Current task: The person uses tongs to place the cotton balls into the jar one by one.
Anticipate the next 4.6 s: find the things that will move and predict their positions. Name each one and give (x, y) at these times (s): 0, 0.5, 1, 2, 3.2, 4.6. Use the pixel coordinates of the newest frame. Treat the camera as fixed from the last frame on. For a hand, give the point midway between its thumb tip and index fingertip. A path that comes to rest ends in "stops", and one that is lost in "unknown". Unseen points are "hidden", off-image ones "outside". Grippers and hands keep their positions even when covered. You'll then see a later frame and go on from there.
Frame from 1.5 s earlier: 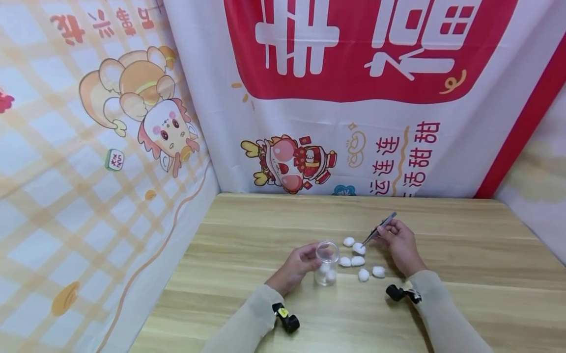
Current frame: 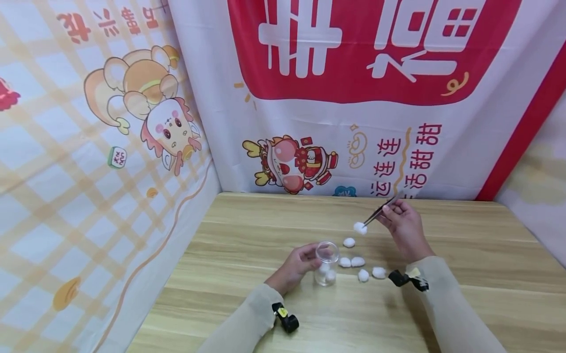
metal tweezers: (380, 210) (375, 212) (372, 211) (366, 213) (354, 218) (345, 225)
white cotton ball: (360, 227) (354, 230) (352, 230) (345, 234) (333, 243) (328, 258)
right hand: (381, 204) (375, 206) (373, 204) (365, 205) (351, 214) (341, 220)

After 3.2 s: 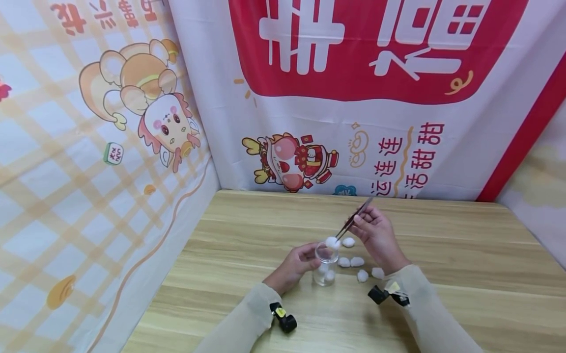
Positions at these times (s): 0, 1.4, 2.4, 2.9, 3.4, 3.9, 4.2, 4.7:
metal tweezers: (355, 218) (345, 225) (349, 224) (357, 219) (363, 218) (367, 217) stops
white cotton ball: (333, 243) (328, 258) hidden hidden hidden hidden hidden hidden
right hand: (352, 214) (341, 220) (347, 217) (356, 214) (363, 212) (366, 212) stops

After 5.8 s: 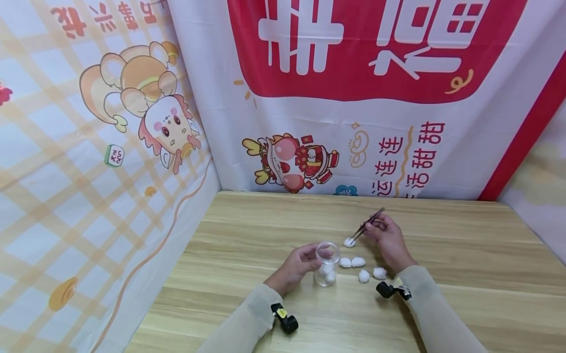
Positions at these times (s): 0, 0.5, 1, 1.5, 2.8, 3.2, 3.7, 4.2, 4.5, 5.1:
metal tweezers: (368, 224) (368, 224) (372, 223) (373, 219) (372, 211) (372, 209) (369, 209) (364, 211) (362, 212) (356, 216)
white cotton ball: (349, 242) (349, 241) (350, 241) (351, 237) (347, 228) (347, 227) (346, 227) (340, 230) (338, 233) (332, 238)
right hand: (363, 221) (362, 221) (366, 220) (368, 217) (370, 206) (370, 204) (369, 202) (363, 205) (359, 208) (353, 212)

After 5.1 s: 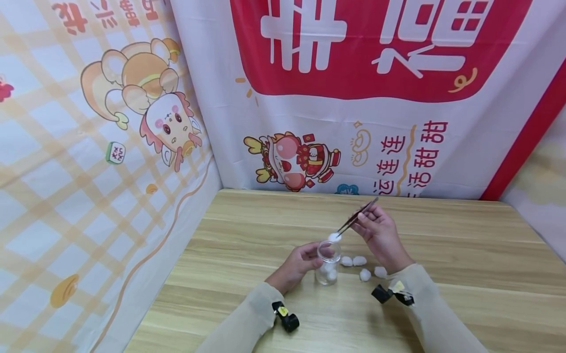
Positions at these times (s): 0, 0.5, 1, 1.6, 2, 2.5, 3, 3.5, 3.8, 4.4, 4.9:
metal tweezers: (358, 216) (353, 220) (348, 225) (346, 226) (347, 227) (347, 227) (350, 225) (363, 226) (369, 226) (373, 231) (378, 235)
white cotton ball: (334, 237) (331, 245) (329, 251) hidden hidden hidden hidden hidden hidden hidden hidden
right hand: (355, 212) (349, 215) (344, 219) (342, 220) (343, 220) (343, 219) (348, 218) (363, 218) (368, 219) (372, 224) (376, 228)

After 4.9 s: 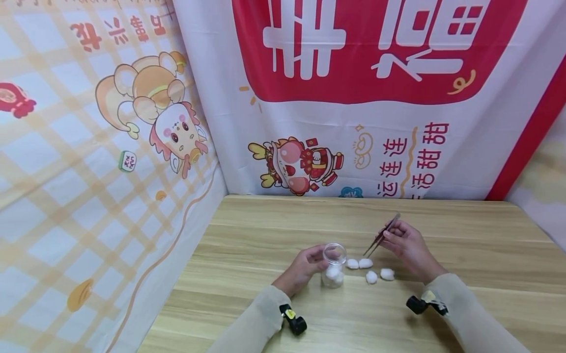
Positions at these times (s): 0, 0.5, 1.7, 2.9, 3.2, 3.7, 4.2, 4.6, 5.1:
metal tweezers: (382, 235) (383, 237) (382, 240) (384, 237) (385, 233) (385, 228) (388, 221) (388, 218) (385, 216)
white cotton ball: (366, 263) (366, 263) (366, 263) (368, 260) (368, 256) (367, 251) (369, 242) (367, 240) (363, 237)
right hand: (380, 229) (381, 231) (377, 235) (379, 232) (381, 229) (381, 224) (386, 217) (385, 214) (383, 211)

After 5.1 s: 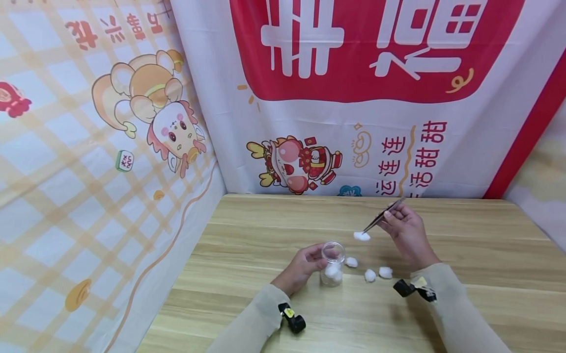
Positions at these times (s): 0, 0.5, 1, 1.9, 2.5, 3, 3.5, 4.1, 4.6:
metal tweezers: (384, 215) (377, 212) (370, 211) (353, 221) (353, 222) (357, 224) (366, 226) (372, 225) (381, 221)
white cotton ball: (362, 236) (354, 233) (348, 235) (332, 248) (334, 267) hidden hidden hidden hidden
right hand: (382, 210) (375, 205) (368, 206) (349, 215) (351, 215) (357, 215) (365, 217) (371, 217) (379, 215)

